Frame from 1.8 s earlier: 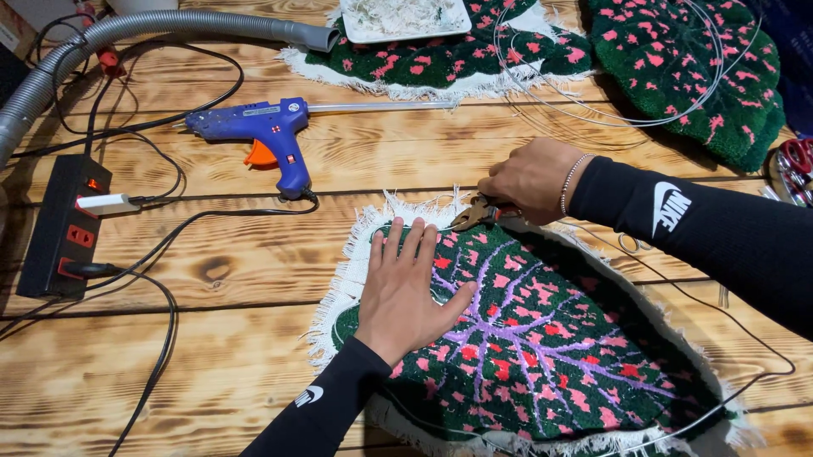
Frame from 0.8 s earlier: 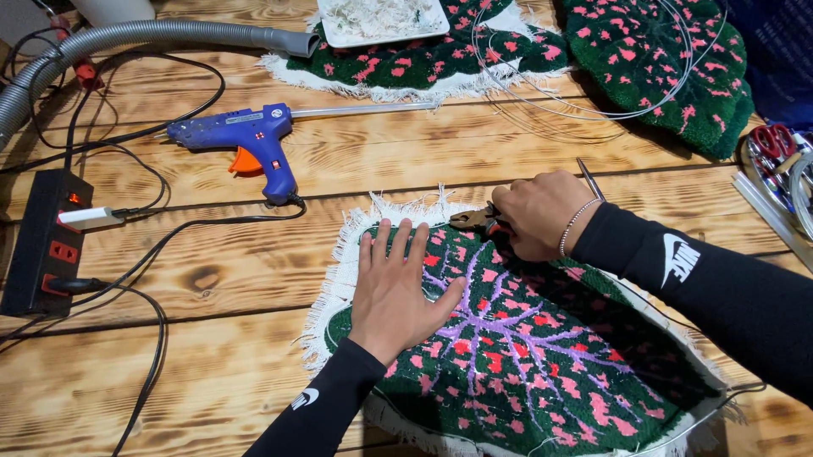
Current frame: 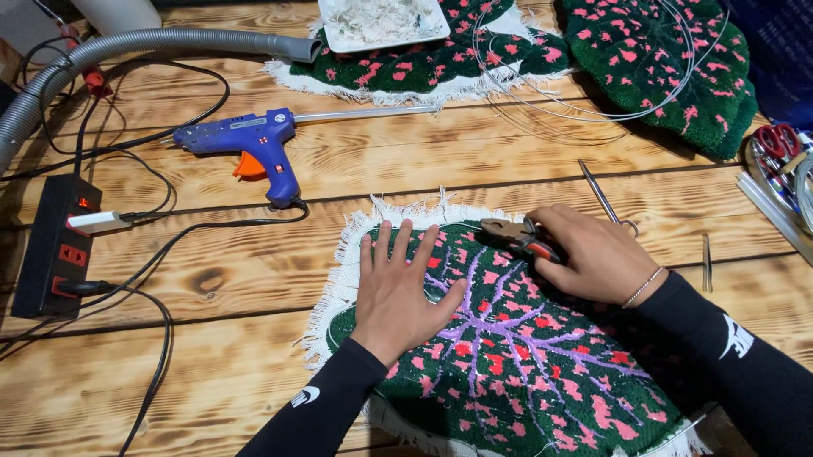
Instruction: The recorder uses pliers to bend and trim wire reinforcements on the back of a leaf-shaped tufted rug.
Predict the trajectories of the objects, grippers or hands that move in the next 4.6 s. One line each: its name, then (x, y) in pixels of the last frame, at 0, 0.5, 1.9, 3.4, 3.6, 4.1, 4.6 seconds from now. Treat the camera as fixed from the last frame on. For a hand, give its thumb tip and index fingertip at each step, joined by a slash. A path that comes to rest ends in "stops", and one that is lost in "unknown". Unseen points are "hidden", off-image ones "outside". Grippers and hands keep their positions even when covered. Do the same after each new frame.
red-handled pliers: (526, 241) (525, 255) (561, 231) (599, 217) stops
leaf-shaped wire frame: (465, 225) (468, 224) (465, 224) (444, 219) (445, 222) (448, 221) (452, 221)
left hand: (462, 284)/(428, 224) (451, 272)/(402, 214) (328, 209)/(328, 192) (365, 218)/(384, 224) (365, 220)/(383, 224) (368, 222)/(374, 228) (354, 222)/(356, 223)
right hand: (541, 261)/(534, 220) (530, 277)/(514, 236) (555, 247)/(551, 209) (468, 220)/(447, 224) (470, 220)/(448, 224) (470, 230)/(456, 222) (485, 230)/(469, 217)

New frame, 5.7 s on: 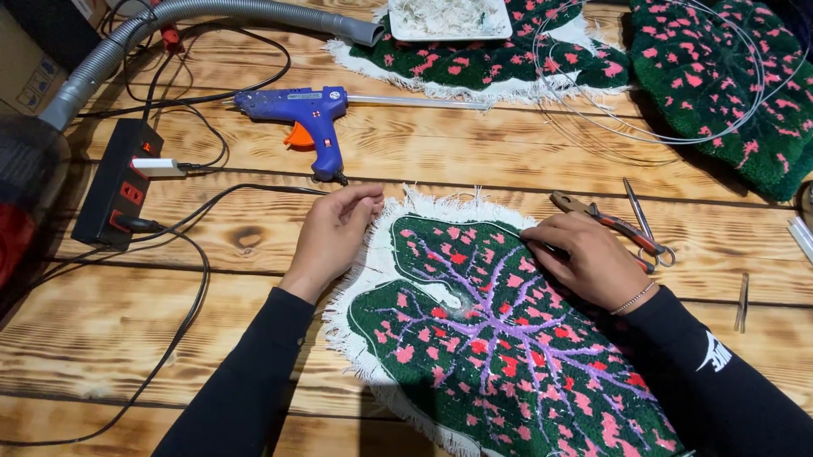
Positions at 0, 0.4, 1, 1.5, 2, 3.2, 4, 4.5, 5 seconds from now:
red-handled pliers: (607, 221) (607, 221) (589, 218) (596, 214) (564, 249) (546, 248) (545, 227) (591, 250) (570, 397)
leaf-shaped wire frame: (483, 222) (481, 222) (497, 227) (501, 227) (502, 225) (500, 228) (503, 226) (521, 233) (520, 232)
left hand: (372, 201)/(381, 189) (397, 214)/(404, 203) (502, 302)/(471, 223) (508, 296)/(478, 223) (507, 293)/(479, 222) (509, 295)/(475, 220) (511, 295)/(476, 222) (510, 294)/(483, 225) (510, 291)/(485, 222)
right hand: (531, 253)/(524, 238) (536, 256)/(525, 241) (586, 230)/(592, 198) (595, 231)/(595, 195) (573, 259)/(553, 225) (553, 279)/(571, 258) (571, 241)/(570, 218) (610, 274)/(609, 243) (572, 427)/(564, 410)

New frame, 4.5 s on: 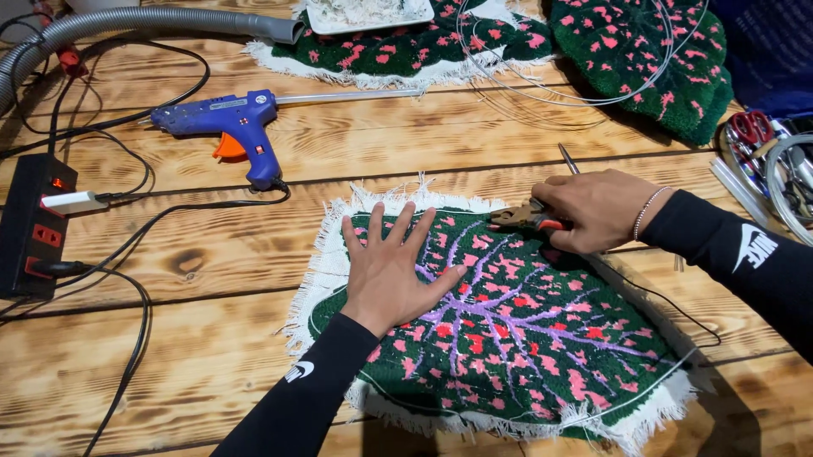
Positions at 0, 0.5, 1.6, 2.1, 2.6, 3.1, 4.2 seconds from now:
red-handled pliers: (533, 218) (529, 359) (577, 352) (538, 211) (497, 213) (491, 212) (518, 200)
leaf-shaped wire frame: (467, 212) (466, 211) (467, 209) (465, 209) (450, 206) stops
left hand: (464, 273)/(430, 210) (463, 270)/(431, 206) (466, 267)/(432, 207) (466, 265)/(427, 204) (463, 266)/(415, 200) (464, 267)/(422, 198) (465, 268)/(422, 205)
right hand: (553, 238)/(550, 209) (536, 389)/(528, 374) (563, 383)/(554, 353) (548, 223)/(556, 210) (502, 232)/(517, 208) (508, 233)/(514, 197) (525, 221)/(540, 198)

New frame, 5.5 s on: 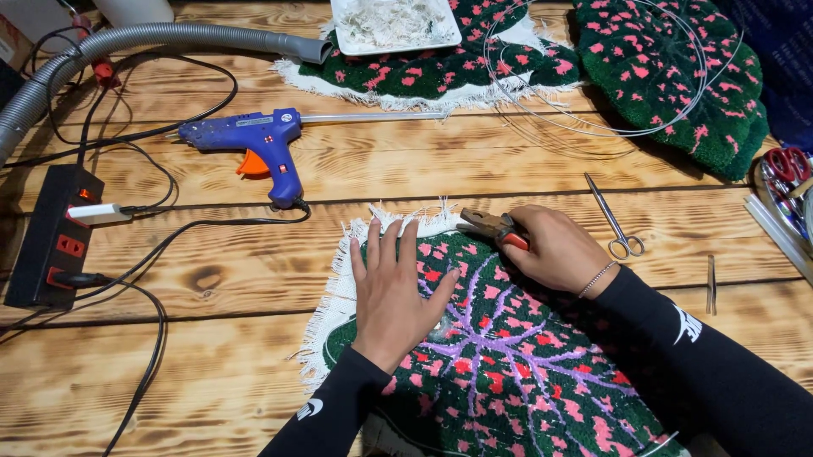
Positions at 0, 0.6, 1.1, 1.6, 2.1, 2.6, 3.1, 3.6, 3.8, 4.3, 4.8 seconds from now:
red-handled pliers: (504, 231) (510, 233) (529, 222) (516, 224) (489, 228) (490, 227) (486, 227) (487, 243) (488, 248) (497, 250) (497, 244)
leaf-shaped wire frame: (464, 230) (459, 230) (458, 231) (454, 232) (446, 235) (444, 236) (443, 235) (443, 240) (443, 240) (451, 242) (451, 242)
left hand: (454, 274)/(409, 223) (454, 279)/(449, 250) (450, 270)/(424, 225) (472, 290)/(415, 231) (469, 287)/(405, 232) (470, 287)/(409, 235) (471, 288)/(412, 235) (470, 288)/(411, 237) (470, 289)/(411, 237) (470, 289)/(430, 234) (469, 290)/(431, 236)
right hand: (506, 246)/(520, 236) (513, 248)/(523, 239) (516, 239)/(530, 237) (509, 241)/(532, 227) (506, 224)/(495, 211) (495, 242)/(493, 218) (502, 241)/(506, 217) (494, 259)/(512, 240) (491, 264)/(512, 251) (514, 279)/(522, 247) (522, 263)/(514, 237)

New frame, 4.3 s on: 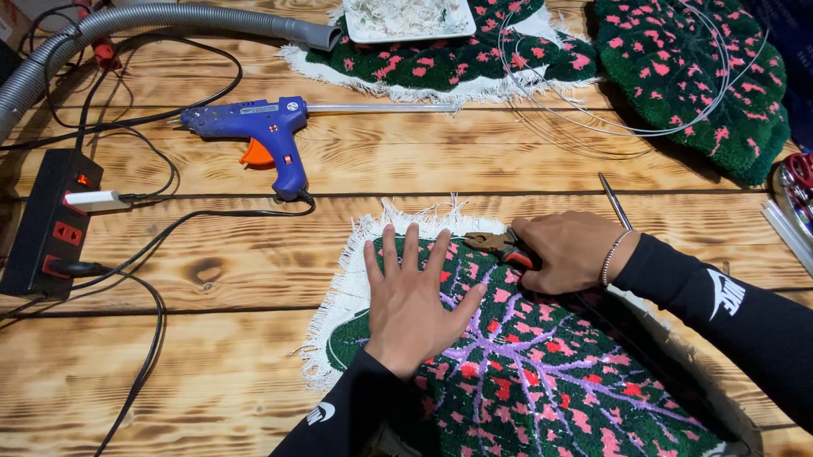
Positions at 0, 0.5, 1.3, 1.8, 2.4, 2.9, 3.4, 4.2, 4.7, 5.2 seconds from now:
red-handled pliers: (508, 248) (508, 241) (554, 258) (623, 259) (686, 330) (689, 324) (640, 304) (551, 245) stops
leaf-shaped wire frame: (461, 239) (460, 239) (482, 244) (494, 249) (514, 257) (517, 256) (509, 251) (492, 239) (490, 238) (483, 235)
left hand: (480, 288)/(440, 229) (478, 288)/(440, 232) (481, 293)/(457, 228) (484, 294)/(461, 233) (487, 296)/(463, 239) (488, 296)/(464, 237) (489, 293)/(454, 232) (488, 289)/(453, 223) (484, 240)/(450, 204) (443, 211)/(444, 201)
right hand: (524, 279)/(534, 246) (534, 262)/(526, 235) (570, 289)/(574, 249) (613, 285)/(608, 269) (674, 365)/(680, 353) (668, 355)/(671, 352) (641, 332)/(641, 308) (542, 254)/(564, 236) (541, 254)/(567, 245) (536, 253)/(561, 243)

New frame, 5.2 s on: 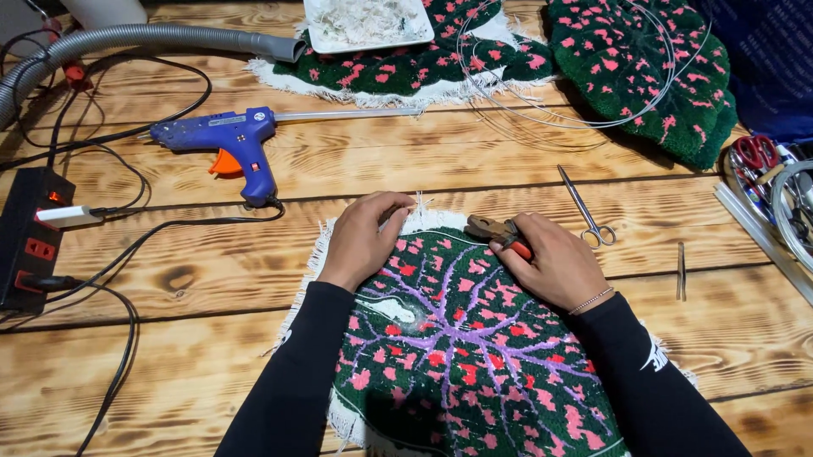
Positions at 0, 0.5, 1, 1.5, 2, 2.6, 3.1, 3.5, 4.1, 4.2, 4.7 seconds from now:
red-handled pliers: (507, 236) (505, 238) (496, 242) (489, 240) (490, 240) (483, 241) (484, 238) (484, 229) (486, 235) (484, 235) (482, 248)
left hand: (405, 212)/(406, 203) (422, 233)/(412, 233) (418, 234)/(404, 237) (419, 233)/(405, 240) (419, 234)/(404, 242) (419, 233)/(403, 242) (420, 234)/(402, 244) stops
right hand: (494, 247)/(519, 236) (499, 257)/(527, 239) (516, 252)/(516, 235) (505, 264)/(517, 232) (504, 263)/(516, 232) (490, 267)/(511, 241) (496, 262)/(506, 237) (499, 251)/(501, 219) (495, 256)/(508, 226) (491, 257)/(509, 227) (488, 266)/(512, 246)

